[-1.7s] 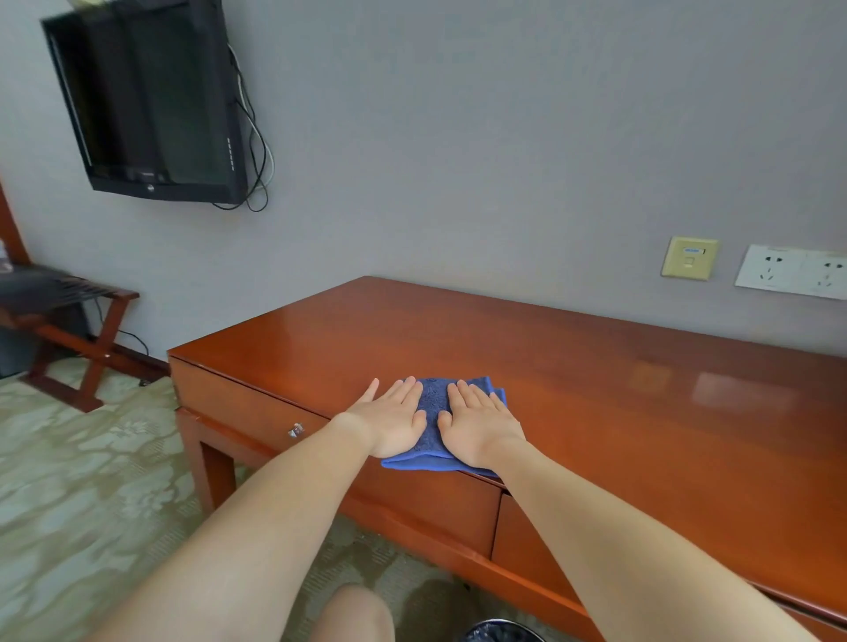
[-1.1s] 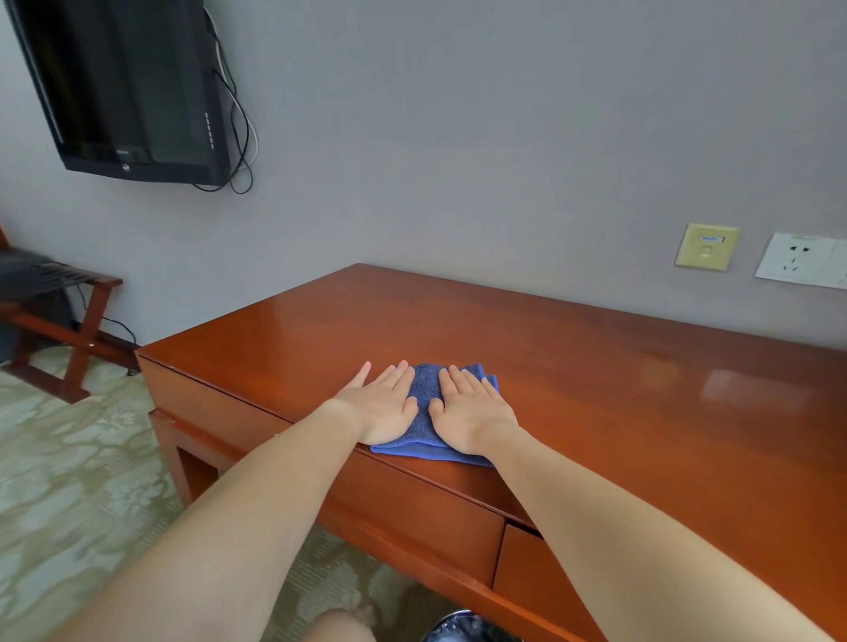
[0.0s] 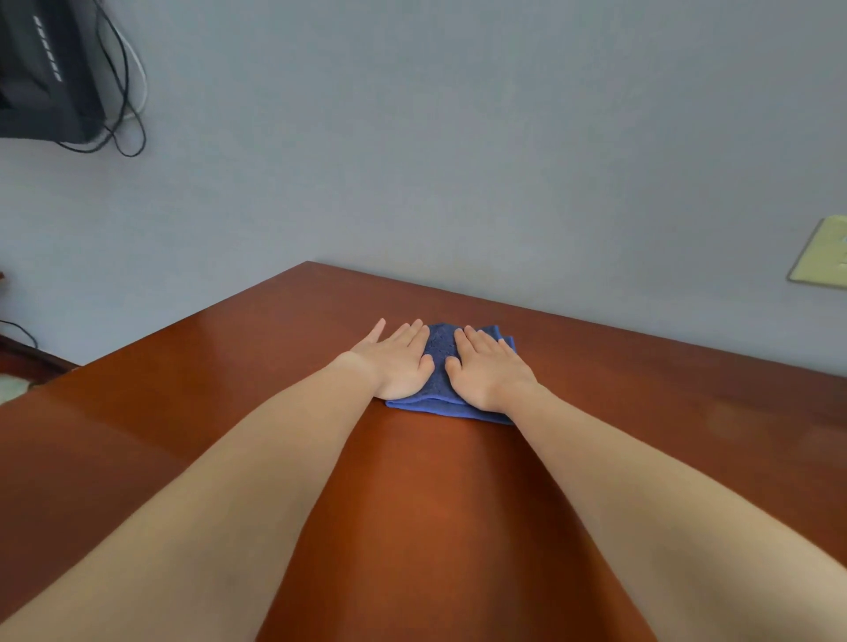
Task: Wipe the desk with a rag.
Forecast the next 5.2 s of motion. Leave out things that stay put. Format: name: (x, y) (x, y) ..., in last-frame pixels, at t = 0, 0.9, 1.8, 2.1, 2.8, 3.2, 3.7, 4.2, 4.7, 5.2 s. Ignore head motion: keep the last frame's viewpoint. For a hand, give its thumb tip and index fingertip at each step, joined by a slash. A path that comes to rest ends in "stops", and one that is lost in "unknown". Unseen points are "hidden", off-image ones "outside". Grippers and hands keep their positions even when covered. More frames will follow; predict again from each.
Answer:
blue rag: (443, 372) (451, 318) (406, 428) (373, 507) outside outside (257, 581) (330, 420) (377, 340) (395, 319)
left hand: (428, 353)/(425, 325) (438, 305)/(436, 288) (384, 415)/(385, 372) (348, 497)/(350, 432) outside/(243, 575) outside/(221, 573) (219, 552)/(231, 470) (308, 394)/(306, 357) (362, 320)/(355, 299) (382, 300)/(376, 282)
right hand: (449, 355)/(458, 327) (458, 309)/(467, 292) (414, 412)/(428, 373) (384, 490)/(402, 427) outside/(324, 558) outside/(308, 564) (258, 553)/(292, 469) (333, 397)/(348, 360) (381, 322)/(387, 301) (400, 302)/(407, 288)

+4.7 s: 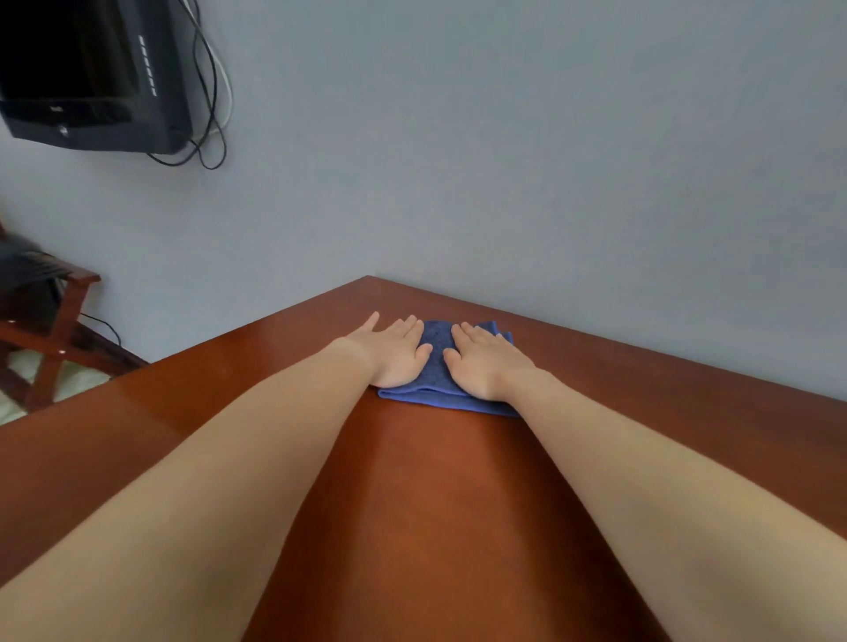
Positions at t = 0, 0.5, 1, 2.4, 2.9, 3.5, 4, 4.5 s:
blue rag: (441, 367) (461, 344) (473, 331) (376, 523) outside outside (349, 548) (393, 375)
left hand: (426, 343)/(419, 319) (448, 322)/(442, 301) (461, 310)/(456, 292) (348, 498)/(353, 431) outside/(307, 544) outside/(282, 566) (324, 494)/(337, 423) (375, 340)/(379, 314)
right hand: (447, 347)/(454, 323) (469, 325)/(475, 310) (480, 314)/(486, 305) (388, 498)/(408, 432) outside/(383, 544) outside/(360, 580) (353, 508)/(386, 435) (396, 349)/(413, 325)

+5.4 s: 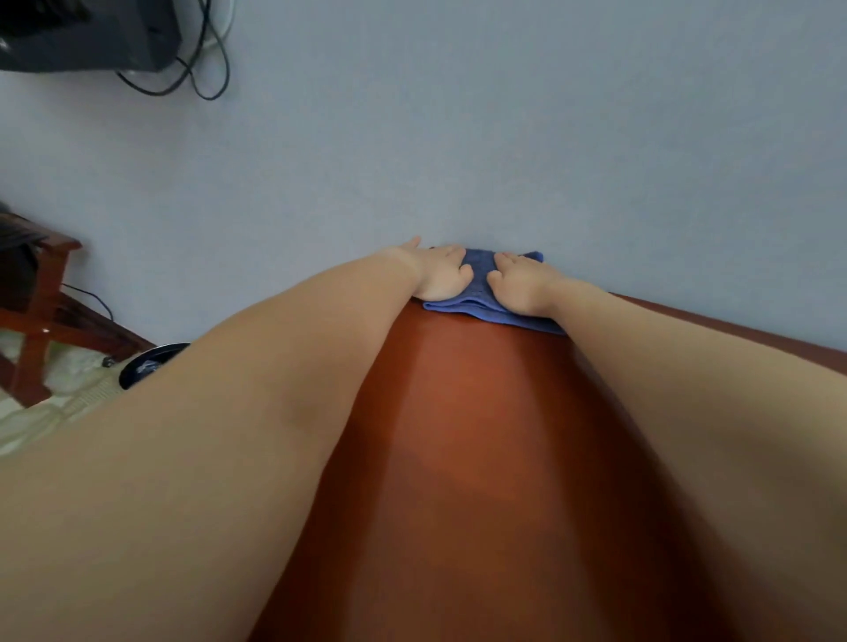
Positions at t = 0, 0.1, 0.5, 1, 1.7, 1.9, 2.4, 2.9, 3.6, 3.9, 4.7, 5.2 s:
blue rag: (483, 286) (473, 285) (450, 277) (431, 304) (345, 595) outside hidden hidden outside outside (389, 338) (425, 290)
left hand: (464, 263)/(457, 246) (454, 260)/(447, 244) (430, 259)/(423, 246) (405, 282)/(399, 259) (289, 563)/(296, 444) outside/(253, 584) unknown
right hand: (492, 271)/(499, 260) (482, 268)/(488, 257) (461, 260)/(465, 259) (442, 286)/(445, 279) (353, 558)/(377, 444) outside/(360, 575) unknown

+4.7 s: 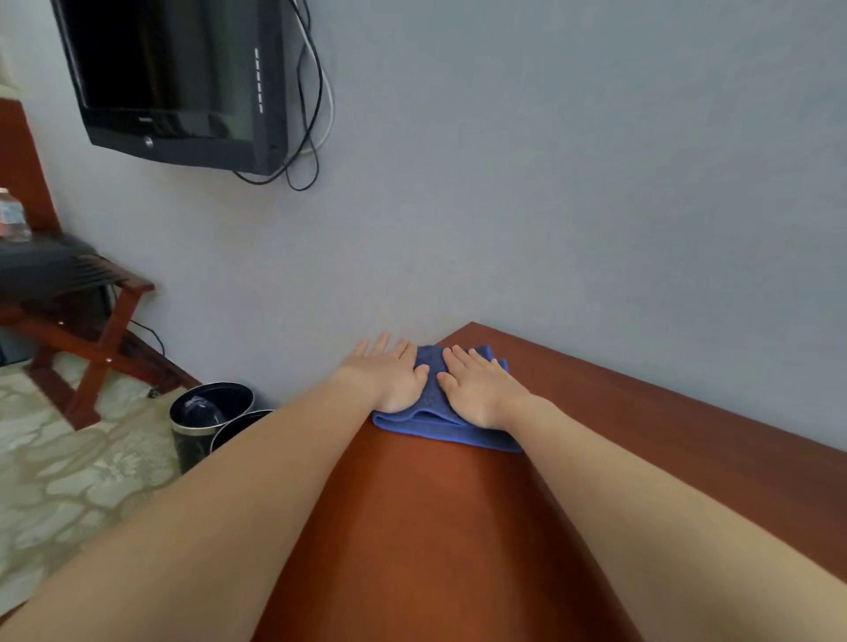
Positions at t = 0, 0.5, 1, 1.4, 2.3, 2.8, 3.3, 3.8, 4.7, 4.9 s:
blue rag: (435, 400) (464, 359) (457, 373) (449, 447) outside outside hidden hidden outside outside
left hand: (422, 363)/(410, 338) (452, 331)/(439, 320) (446, 345)/(444, 326) (437, 411)/(435, 376) outside unknown
right hand: (440, 370)/(446, 347) (468, 336)/(472, 323) (463, 353)/(472, 333) (460, 420)/(472, 384) outside outside unknown

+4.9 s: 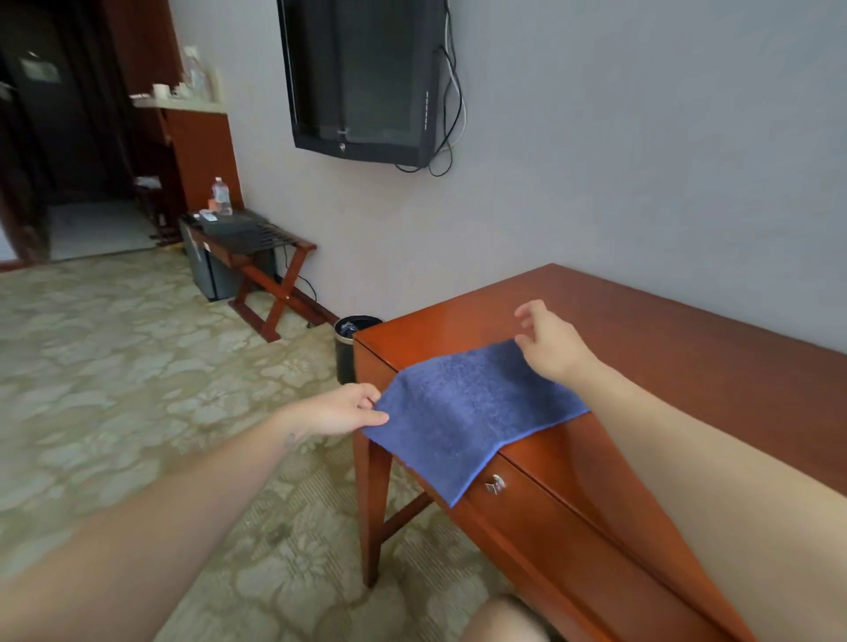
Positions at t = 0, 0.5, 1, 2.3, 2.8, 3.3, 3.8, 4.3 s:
blue rag: (466, 408) (464, 407) (421, 370) (515, 449) (590, 495) (727, 600) outside outside
left hand: (388, 415)/(384, 410) (433, 414)/(400, 387) (378, 368)/(355, 354) (483, 456)/(442, 432) (575, 528)/(507, 495) outside/(606, 578) outside outside
right hand: (520, 339)/(520, 319) (443, 384)/(437, 353) (403, 347)/(395, 324) (496, 417)/(477, 383) (572, 466)/(545, 424) (705, 559)/(660, 497) outside outside

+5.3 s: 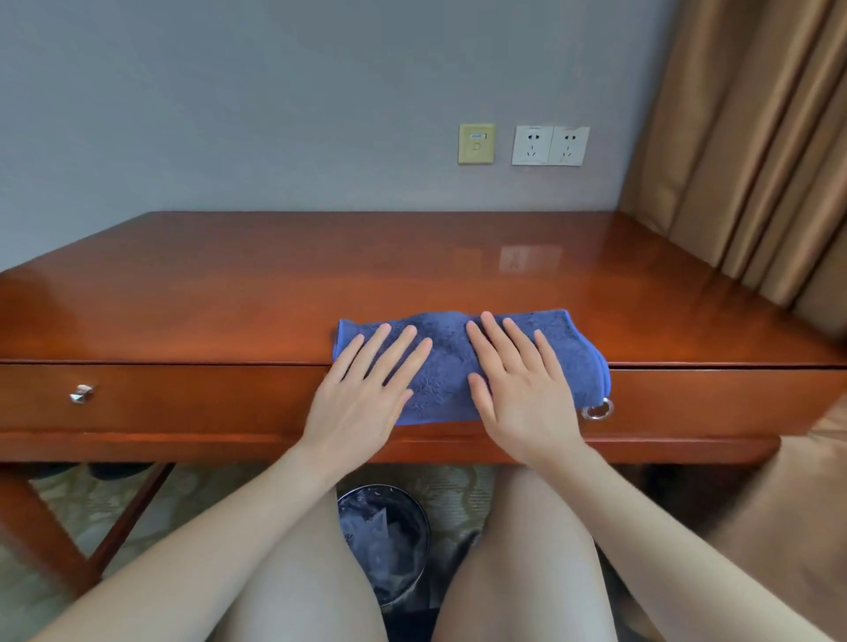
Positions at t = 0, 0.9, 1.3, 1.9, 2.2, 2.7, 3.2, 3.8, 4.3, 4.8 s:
blue rag: (457, 365) (515, 453) (671, 456) (753, 442) (780, 403) (662, 414) (521, 413) (417, 382) (352, 337) (170, 330)
left hand: (406, 388)/(418, 338) (462, 481)/(472, 452) (611, 503)/(621, 462) (723, 470)/(737, 403) (752, 439)/(763, 363) (620, 449)/(618, 387) (450, 458)/(458, 395) (370, 434)/(361, 371) (300, 336)/(312, 299) (104, 326)/(117, 302)
right hand: (477, 374)/(479, 331) (559, 483)/(546, 445) (714, 487)/(707, 454) (768, 443)/(808, 407) (794, 403)/outside (680, 421)/(720, 368) (549, 432)/(561, 375) (449, 398)/(445, 346) (375, 325)/(370, 293) (180, 327)/(185, 293)

